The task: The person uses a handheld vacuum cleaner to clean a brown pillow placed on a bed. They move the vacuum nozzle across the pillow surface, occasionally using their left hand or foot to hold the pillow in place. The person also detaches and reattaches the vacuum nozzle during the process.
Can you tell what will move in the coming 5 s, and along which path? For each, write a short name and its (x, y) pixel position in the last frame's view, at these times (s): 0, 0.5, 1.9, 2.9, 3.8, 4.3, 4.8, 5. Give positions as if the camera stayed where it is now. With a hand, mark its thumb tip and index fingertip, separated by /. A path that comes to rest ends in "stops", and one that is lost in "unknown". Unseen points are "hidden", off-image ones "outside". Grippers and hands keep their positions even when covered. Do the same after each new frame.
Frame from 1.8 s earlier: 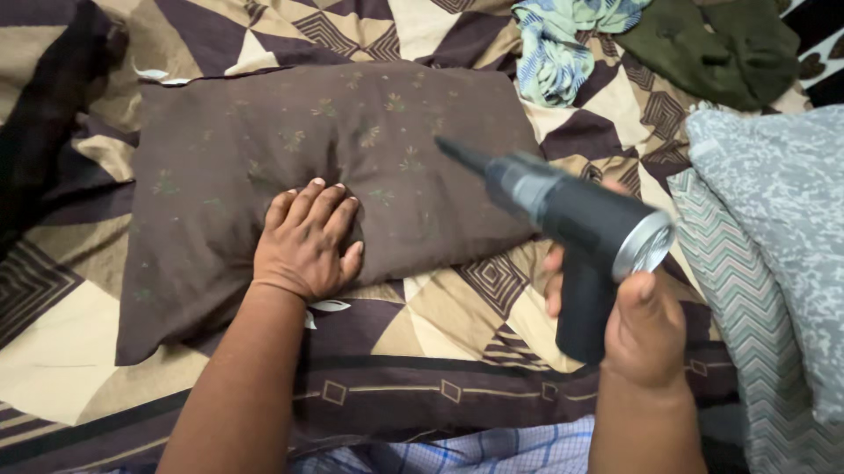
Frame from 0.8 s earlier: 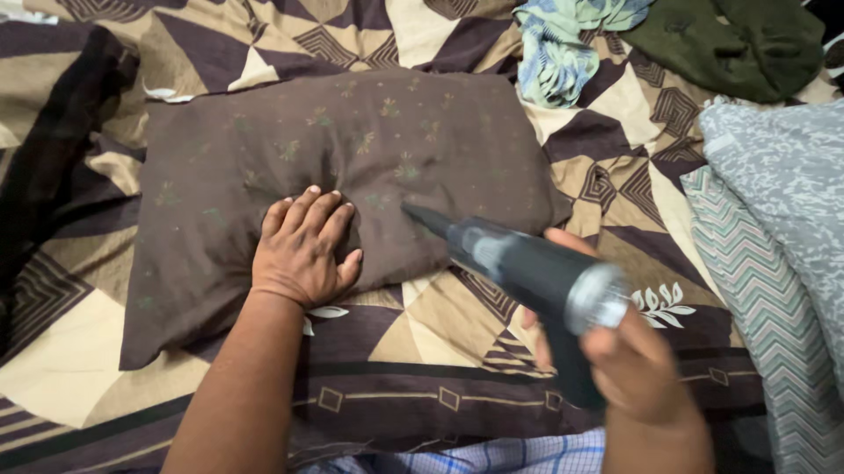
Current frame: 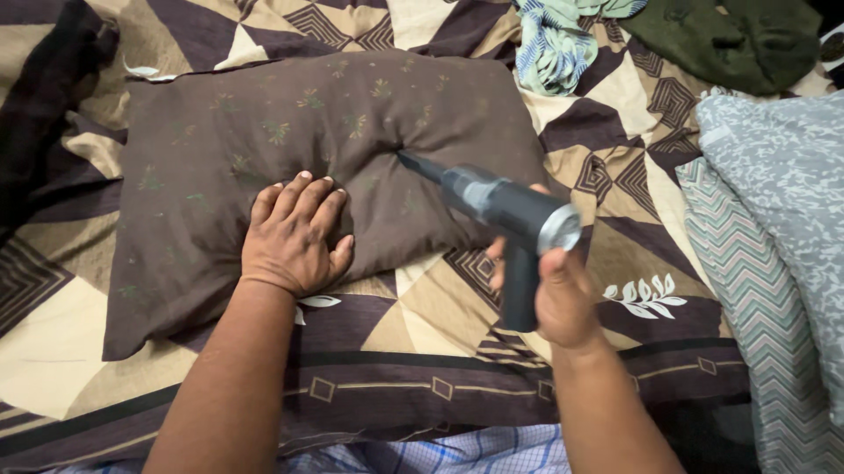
black handheld vacuum cleaner: (504, 208) (529, 176) (607, 150) (616, 146) (456, 172) (459, 180) (296, 161) (294, 107)
right hand: (566, 254)/(526, 195) (568, 219)/(536, 189) (661, 202)/(600, 178) (669, 191)/(605, 179) (488, 237)/(469, 222) (484, 261)/(459, 225) (333, 232)/(331, 193) (330, 166)/(331, 140)

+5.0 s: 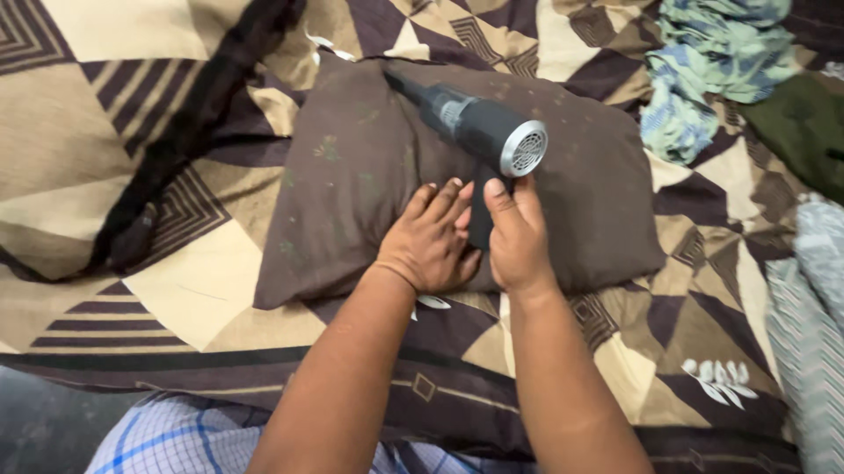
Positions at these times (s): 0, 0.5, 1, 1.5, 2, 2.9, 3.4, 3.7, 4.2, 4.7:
black handheld vacuum cleaner: (477, 125) (543, 168) (485, 163) (549, 192) (511, 185) (639, 187) (552, 152) (616, 193) (487, 200) (563, 168)
left hand: (474, 258)/(464, 218) (475, 237)/(479, 196) (471, 222)/(471, 197) (479, 215)/(473, 198) (476, 219)/(477, 194) (481, 219)/(485, 193) (485, 223)/(487, 197) (479, 218)/(485, 192) (477, 222)/(478, 180) (483, 219)/(488, 192)
right hand: (496, 184)/(492, 161) (584, 231)/(546, 198) (512, 222)/(488, 207) (589, 259)/(592, 219) (546, 261)/(558, 208) (651, 279)/(645, 226) (574, 230)/(569, 205) (660, 270)/(626, 238) (538, 257)/(521, 227) (592, 233)/(576, 211)

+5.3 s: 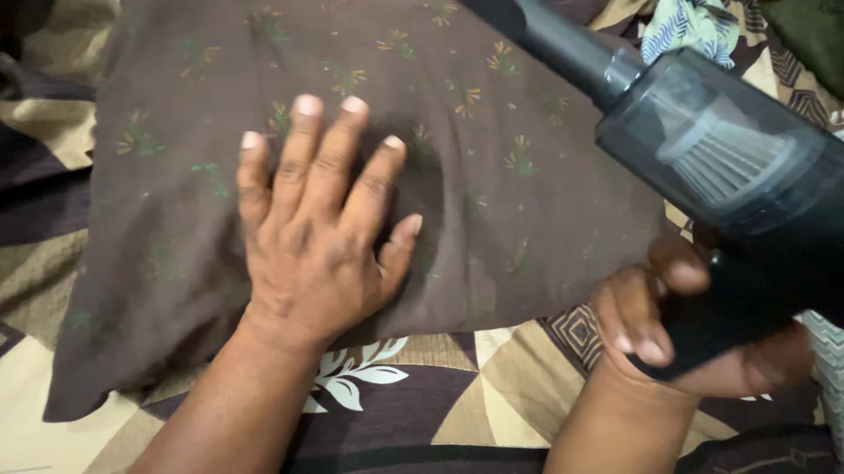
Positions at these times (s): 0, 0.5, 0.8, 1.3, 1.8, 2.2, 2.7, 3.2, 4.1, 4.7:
black handheld vacuum cleaner: (778, 184) (620, 161) (576, 159) (606, 208) (567, 186) (551, 185) (441, 185) (671, 259) (520, 138) (631, 257)
left hand: (415, 212)/(392, 143) (405, 216)/(375, 142) (405, 217)/(375, 141) (401, 217)/(370, 146) (399, 219)/(371, 151) (399, 216)/(355, 169) (388, 220)/(359, 175) (377, 281)/(344, 202) (392, 299)/(392, 236) (389, 303)/(389, 240)
right hand: (811, 353)/(717, 231) (674, 293)/(614, 221) (602, 276)/(556, 220) (670, 326)/(600, 237) (621, 294)/(570, 208) (622, 290)/(548, 224) (449, 267)/(434, 242) (628, 340)/(615, 315) (495, 209)/(497, 212) (608, 302)/(669, 259)

